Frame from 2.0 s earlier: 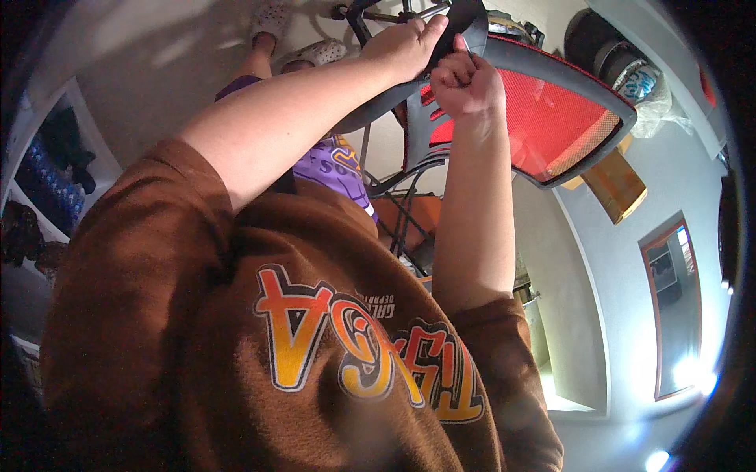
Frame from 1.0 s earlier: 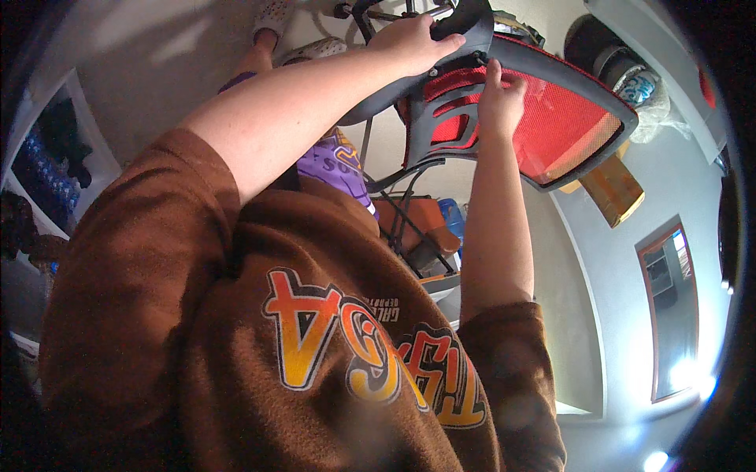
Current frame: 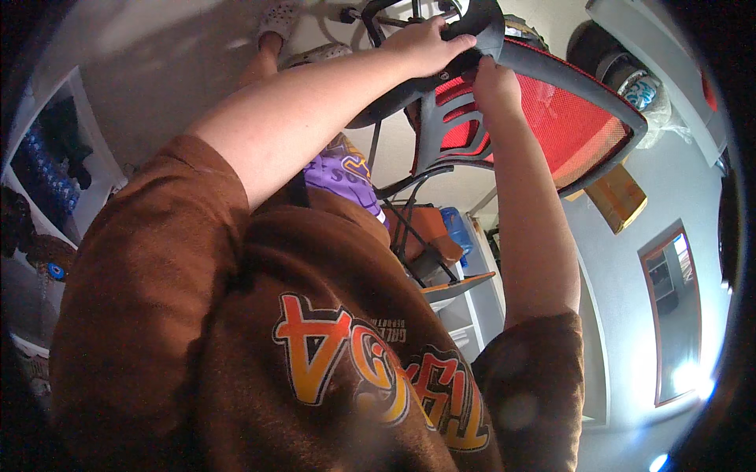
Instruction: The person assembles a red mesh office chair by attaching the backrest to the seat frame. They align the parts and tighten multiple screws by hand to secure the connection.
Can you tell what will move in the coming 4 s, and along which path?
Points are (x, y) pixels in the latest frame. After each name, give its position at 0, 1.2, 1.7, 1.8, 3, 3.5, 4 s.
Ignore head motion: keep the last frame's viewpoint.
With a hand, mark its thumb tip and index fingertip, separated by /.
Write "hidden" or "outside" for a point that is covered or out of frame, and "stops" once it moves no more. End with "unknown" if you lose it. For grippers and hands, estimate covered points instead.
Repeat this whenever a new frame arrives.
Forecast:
red mesh chair backrest with black armrests: (532, 120) (503, 120) (539, 122) (539, 123) (519, 116) (496, 125) (527, 116)
metal hex key: hidden (478, 39) (495, 64) (495, 66) (475, 43) (485, 48) (476, 50)
left hand: (478, 43)/(442, 29) (463, 34)/(442, 32) (466, 63)/(436, 42) (465, 63)/(435, 42) (444, 30)/(409, 23) (457, 35)/(416, 33) (446, 40)/(410, 40)
right hand: (479, 63)/(476, 71) (478, 43)/(496, 59) (509, 56)/(489, 65) (507, 62)/(480, 65) (480, 44)/(476, 60) (478, 46)/(490, 68) (471, 52)/(469, 69)

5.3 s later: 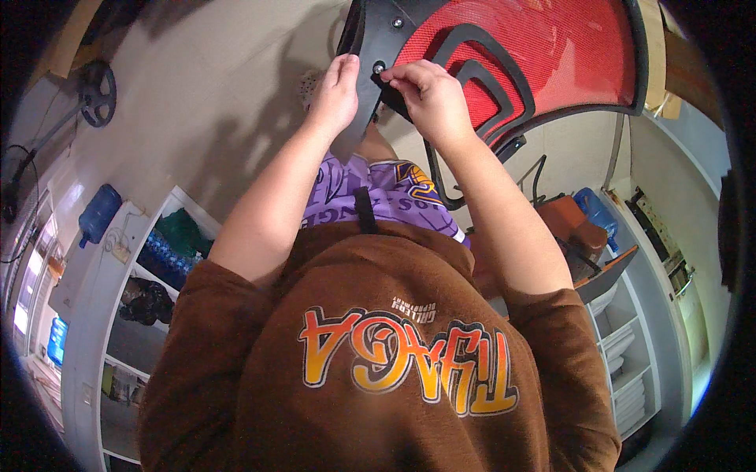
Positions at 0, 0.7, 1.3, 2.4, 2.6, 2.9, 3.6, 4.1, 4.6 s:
red mesh chair backrest with black armrests: (514, 65) (526, 54) (495, 88) (494, 90) (495, 84) (496, 82) (517, 15) (525, 42) (536, 45)
left hand: (352, 52)/(351, 55) (384, 93)/(366, 77) (392, 97)/(371, 81) (390, 98)/(363, 82) (392, 96)/(364, 79) (399, 93)/(372, 82) (400, 95)/(377, 83) (400, 94)/(381, 84) (426, 91)/(407, 85)
right hand: (393, 83)/(386, 76) (404, 59)/(397, 57) (389, 55)/(393, 47) (402, 68)/(399, 59) (408, 65)/(405, 61) (426, 67)/(418, 56) (441, 77)/(424, 57) (419, 58)/(406, 53) (459, 67)/(446, 52)

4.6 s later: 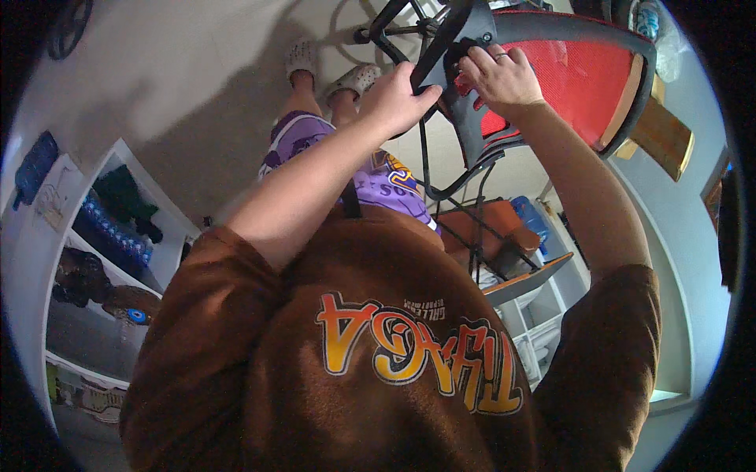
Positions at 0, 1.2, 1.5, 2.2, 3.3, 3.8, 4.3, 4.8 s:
red mesh chair backrest with black armrests: (549, 83) (565, 95) (560, 91) (551, 94) (477, 63) (503, 65) (617, 159) (648, 323)
metal hex key: hidden (483, 82) (481, 84) (464, 87) hidden hidden hidden hidden
left hand: (439, 90)/(417, 77) (462, 97)/(433, 77) (459, 97)/(429, 82) (450, 88)/(419, 76) (387, 37)/(355, 29) (407, 52)/(374, 28) (550, 76)/(492, 49) unknown
right hand: (472, 76)/(466, 60) (494, 96)/(505, 98) (496, 104)/(504, 105) (459, 103)/(468, 112) (447, 169)/(427, 167) (444, 177)/(431, 174) (503, 254)/(492, 262) (489, 317)/(479, 314)

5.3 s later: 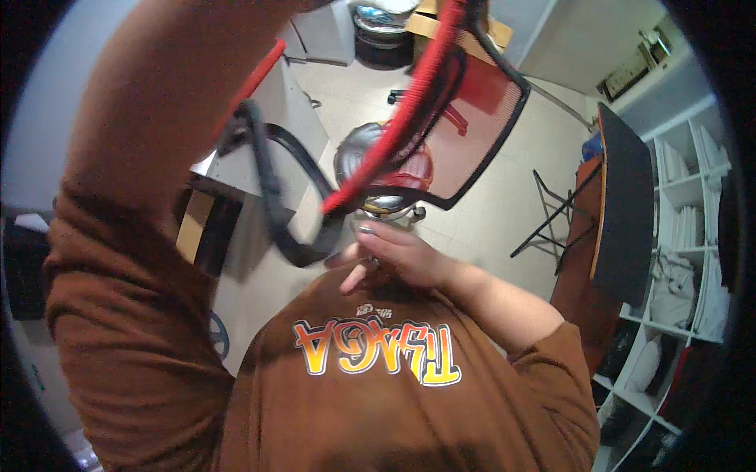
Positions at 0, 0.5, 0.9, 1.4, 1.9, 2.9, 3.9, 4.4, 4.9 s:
red mesh chair backrest with black armrests: (431, 112) (375, 162) (350, 169) (357, 162) (358, 145) (414, 64) (439, 54) (447, 51) (446, 62)
metal hex key: (373, 258) (431, 206) hidden hidden hidden (351, 84) (371, 81) (376, 82) (377, 90)
left hand: outside (434, 68)/(418, 47) (357, 64)/(338, 53) (366, 46)/(341, 58) (343, 9)/(323, 41) (368, 13)/(359, 34) (407, 14)/(395, 30) (425, 15)/(409, 35) (429, 30)/(416, 40)
right hand: (370, 235)/(351, 240) (430, 184)/(434, 191) (399, 166)/(407, 168) (378, 166)/(386, 168) (374, 167)/(380, 170) (358, 87)/(354, 85) (369, 82)/(375, 83) (376, 79)/(379, 87) (374, 91)/(378, 94)

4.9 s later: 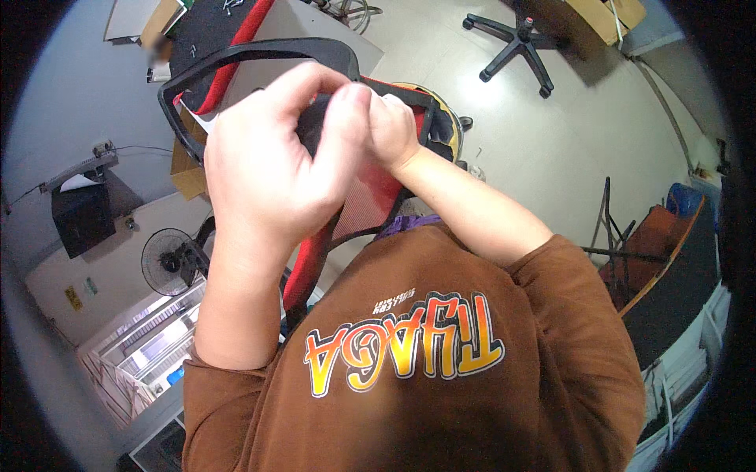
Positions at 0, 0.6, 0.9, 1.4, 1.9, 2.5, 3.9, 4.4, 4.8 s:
red mesh chair backrest with black armrests: (369, 195) (385, 154) (384, 138) (382, 141) (377, 127) (351, 99) (274, 260) (249, 160) (320, 82)
metal hex key: (353, 101) (359, 108) (360, 112) (362, 118) (359, 113) (350, 107) hidden hidden outside
left hand: (357, 92)/(345, 99) (367, 134)/(347, 126) (370, 146)/(342, 128) (378, 155)/(336, 137) (380, 138)/(325, 130) (332, 120)/(311, 116) (201, 400)/(181, 367) (214, 311)/(214, 288) (272, 287)/(267, 269)
right hand: (345, 108)/(356, 107) (364, 123)/(356, 108) (365, 118)/(359, 102) (363, 115)/(312, 65) (359, 112)/(310, 66) (354, 111)/(330, 51) (476, 169)/(460, 151) (487, 42)/(458, 19) outside

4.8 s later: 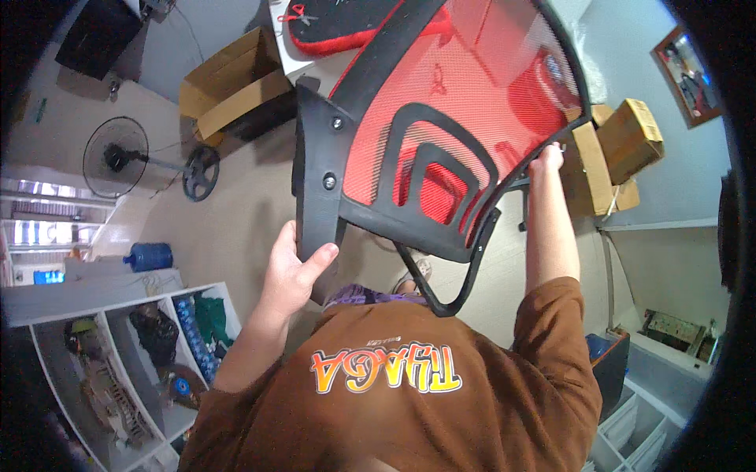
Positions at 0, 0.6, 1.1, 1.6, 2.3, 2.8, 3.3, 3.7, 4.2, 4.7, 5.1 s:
red mesh chair backrest with black armrests: (455, 118) (470, 141) (444, 122) (415, 115) (415, 122) (410, 118) (416, 113) (415, 114) (425, 127) (430, 153) (426, 149)
metal hex key: (562, 147) (575, 179) (523, 182) (403, 195) (360, 177) (359, 175) (357, 175) (362, 179) (381, 190) (388, 196) (376, 194)
left hand: (329, 242)/(318, 222) (331, 189)/(346, 197) (309, 159)/(334, 169) (324, 168)/(334, 165) (335, 156)/(351, 157) (336, 151)/(353, 153) (330, 148)/(342, 146) (343, 170)/(342, 149) (363, 176)/(359, 152) (380, 200)/(380, 163) (372, 206)/(366, 165)
right hand: (552, 136)/(542, 132) (564, 165)/(560, 158) (566, 136)/(561, 130) (410, 195)/(414, 192) (366, 180)/(371, 176) (366, 177)/(369, 173) (366, 178)/(369, 174) (363, 181)/(381, 184) (399, 176)/(385, 204) (394, 182)/(394, 208) (384, 180)/(384, 203)

